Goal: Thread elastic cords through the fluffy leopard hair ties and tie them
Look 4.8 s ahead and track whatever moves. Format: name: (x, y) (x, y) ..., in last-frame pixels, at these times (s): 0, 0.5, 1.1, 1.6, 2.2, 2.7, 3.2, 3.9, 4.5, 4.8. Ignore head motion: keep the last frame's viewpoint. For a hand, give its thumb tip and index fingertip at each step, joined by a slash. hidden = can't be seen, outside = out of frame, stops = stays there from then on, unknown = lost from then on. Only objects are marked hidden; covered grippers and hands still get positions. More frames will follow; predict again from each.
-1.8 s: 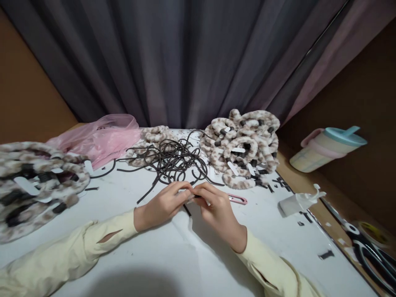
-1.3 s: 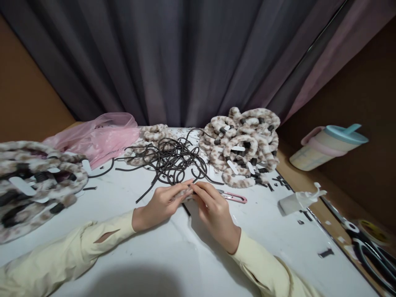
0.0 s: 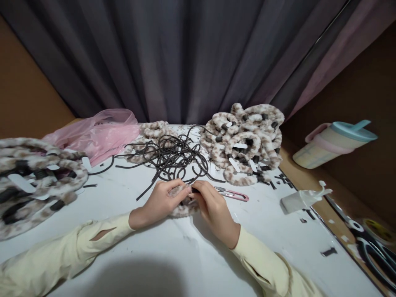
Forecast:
fluffy leopard hair tie: (184, 203) (185, 204) (184, 206) (186, 206) (183, 206) (185, 206) (187, 204) (195, 205) (193, 205) (181, 212)
left hand: (190, 188)/(187, 196) (194, 187)/(192, 195) (192, 183)/(181, 195) (195, 188)/(183, 199) (192, 184)/(181, 194) (191, 184)/(180, 194) (193, 186)/(187, 197) (188, 205)/(194, 203) (193, 198)/(195, 197) (199, 193)/(202, 204)
right hand: (197, 193)/(189, 190) (202, 191)/(191, 188) (203, 195)/(188, 182) (205, 195)/(190, 187) (200, 196)/(189, 194) (202, 198)/(191, 203) (207, 190)/(193, 191) (198, 193)/(193, 178) (200, 193)/(199, 174) (200, 198)/(199, 178)

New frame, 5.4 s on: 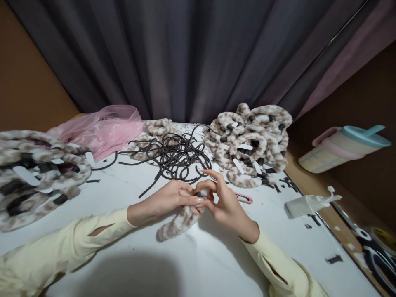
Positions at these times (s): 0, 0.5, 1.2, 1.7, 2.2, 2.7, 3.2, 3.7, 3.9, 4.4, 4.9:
fluffy leopard hair tie: (183, 218) (184, 216) (183, 215) (182, 220) (187, 217) (190, 204) (200, 202) stops
pink thread snips: (242, 198) (242, 198) (242, 198) (242, 198) (242, 198) (242, 198) (242, 198) (226, 192) (232, 191) (196, 193) (194, 192)
left hand: (205, 200)/(202, 204) (200, 183)/(204, 200) (199, 189)/(195, 205) (204, 198)/(202, 207) (201, 187)/(199, 202) (201, 179)/(198, 189) (196, 180)/(196, 185) stops
right hand: (203, 199)/(201, 173) (200, 201)/(201, 177) (199, 201)/(203, 180) (199, 202)/(198, 182) (197, 195)/(198, 182) (190, 196)/(201, 210) (200, 192)/(199, 204) (235, 198)/(229, 195) (237, 193)/(231, 192) (206, 199)/(202, 191) (204, 199)/(201, 189)

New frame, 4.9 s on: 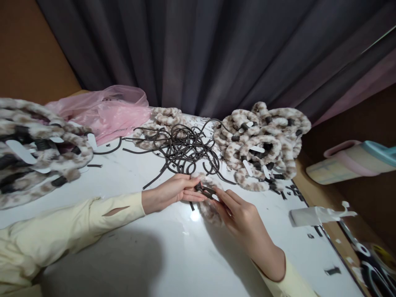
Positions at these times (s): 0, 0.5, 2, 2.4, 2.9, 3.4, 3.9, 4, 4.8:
fluffy leopard hair tie: (212, 204) (211, 186) (210, 181) (210, 181) (211, 181) (211, 180) (211, 180) (211, 180) (209, 174)
right hand: (215, 199)/(211, 189) (210, 195)/(207, 194) (213, 196)/(206, 191) (212, 196)/(206, 191) (211, 194)/(204, 194) (210, 195)/(205, 195) (212, 193)/(210, 205) (211, 193)/(209, 206) (204, 190)/(200, 198)

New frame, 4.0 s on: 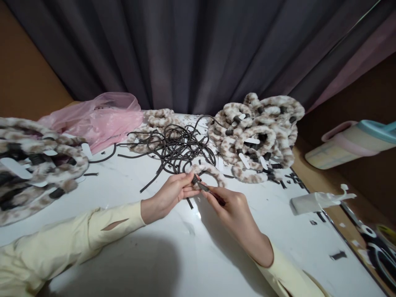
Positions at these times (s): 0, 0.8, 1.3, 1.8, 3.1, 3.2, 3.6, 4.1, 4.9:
pink thread snips: (211, 191) (202, 189) (203, 190) (202, 190) (238, 210) stops
translucent white glue bottle: (311, 202) (311, 202) (311, 202) (311, 202) (315, 204) (316, 204) (305, 198) (231, 192) (229, 191)
left hand: (196, 172)/(199, 178) (196, 171)/(198, 177) (203, 176)/(199, 179) stops
right hand: (206, 190)/(206, 202) (199, 188)/(197, 196) (200, 186)/(198, 197) (201, 188)/(202, 201) unknown

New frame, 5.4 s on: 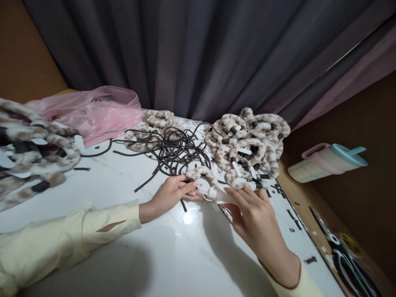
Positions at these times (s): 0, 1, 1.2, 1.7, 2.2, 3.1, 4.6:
translucent white glue bottle: (223, 196) (223, 196) (223, 196) (224, 196) (227, 196) (223, 194) (301, 211)

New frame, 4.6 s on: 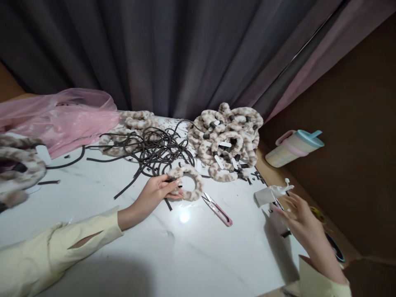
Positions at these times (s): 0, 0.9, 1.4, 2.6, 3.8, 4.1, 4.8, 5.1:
fluffy leopard hair tie: (186, 183) (191, 183) (187, 180) (184, 179) (179, 177) (178, 175) (179, 176) (175, 175)
pink thread snips: (218, 210) (228, 176) (195, 190) (197, 192) (190, 192) (192, 189) (195, 184) (191, 195)
left hand: (184, 180)/(181, 182) (182, 174)/(184, 179) (181, 173)/(185, 178) (184, 173)/(188, 179) (183, 174)/(180, 186) (186, 172)/(186, 180) (181, 167)/(184, 175) (181, 165)/(184, 173)

